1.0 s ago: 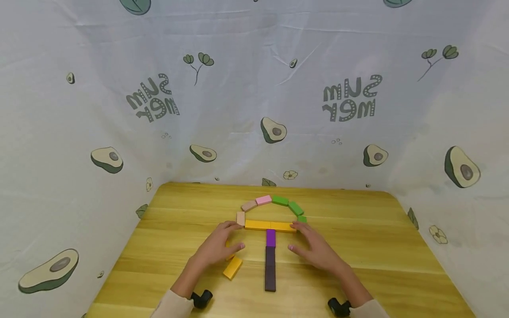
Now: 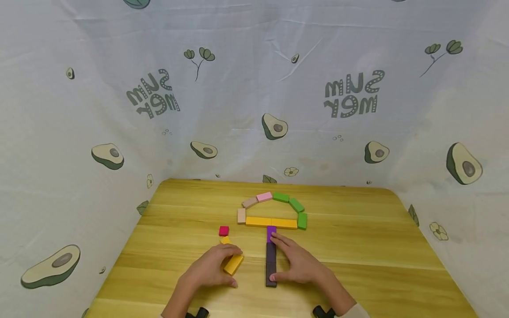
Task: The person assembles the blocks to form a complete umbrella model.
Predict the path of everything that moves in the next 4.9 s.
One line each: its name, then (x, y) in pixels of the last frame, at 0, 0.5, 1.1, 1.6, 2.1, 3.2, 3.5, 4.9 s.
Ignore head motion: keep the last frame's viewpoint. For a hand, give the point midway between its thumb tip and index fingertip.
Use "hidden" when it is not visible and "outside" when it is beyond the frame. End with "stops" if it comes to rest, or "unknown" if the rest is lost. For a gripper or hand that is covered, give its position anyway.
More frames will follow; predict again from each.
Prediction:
yellow rectangular block: (234, 264) (234, 264) (236, 265) (239, 269) (247, 282) (255, 289) (257, 289) (258, 292)
left hand: (250, 272) (246, 269) (253, 271) (252, 270) (261, 286) (269, 293) (271, 294) (273, 296)

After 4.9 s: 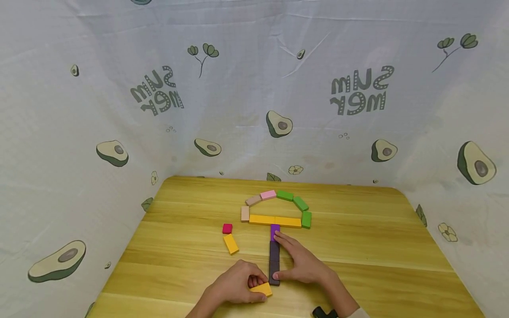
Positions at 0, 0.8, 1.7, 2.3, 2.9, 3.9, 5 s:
yellow rectangular block: (231, 244) (231, 244) (231, 244) (232, 243) (237, 253) (242, 274) (244, 277)
left hand: (276, 295) (276, 293) (239, 246) (242, 246) (247, 256) (253, 279) (257, 282)

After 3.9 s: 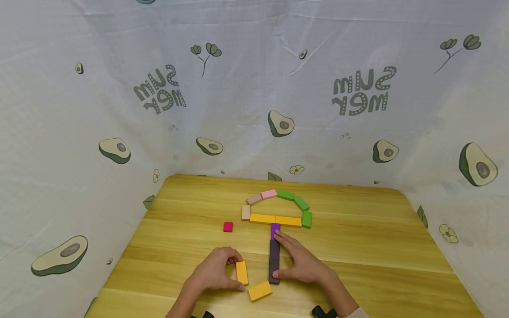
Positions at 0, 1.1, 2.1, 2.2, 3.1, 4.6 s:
left hand: (253, 277) (257, 281) (256, 283) (256, 283) (241, 238) (238, 233)

